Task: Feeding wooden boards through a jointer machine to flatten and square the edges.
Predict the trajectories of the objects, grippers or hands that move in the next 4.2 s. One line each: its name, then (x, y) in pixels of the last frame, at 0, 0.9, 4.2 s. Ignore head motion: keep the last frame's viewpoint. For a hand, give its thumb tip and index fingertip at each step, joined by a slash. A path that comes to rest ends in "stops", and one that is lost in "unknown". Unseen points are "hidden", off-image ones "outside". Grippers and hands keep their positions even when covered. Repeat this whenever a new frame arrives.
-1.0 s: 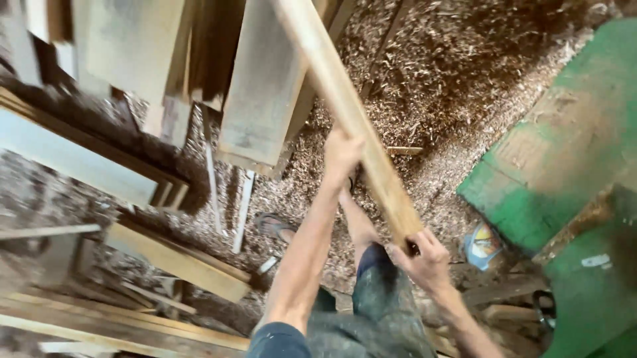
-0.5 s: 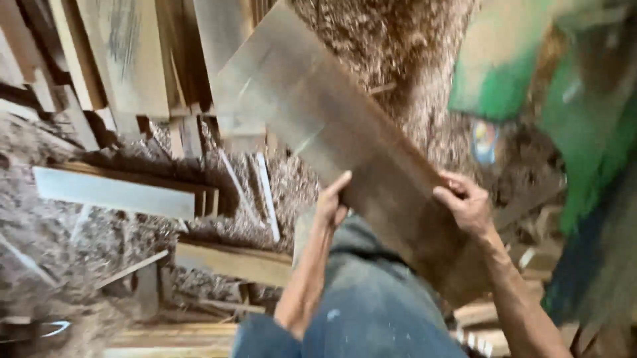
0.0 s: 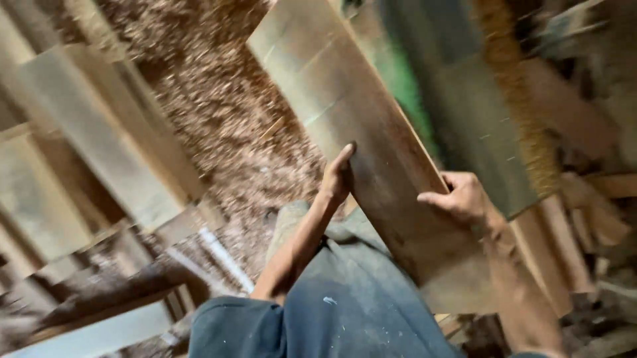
long wooden board: (373, 149) (488, 67) outside
left hand: (352, 143)/(355, 136) (520, 16)/(455, 10) (290, 128)/(290, 140)
right hand: (421, 198)/(429, 190) (510, 107)/(520, 92) outside

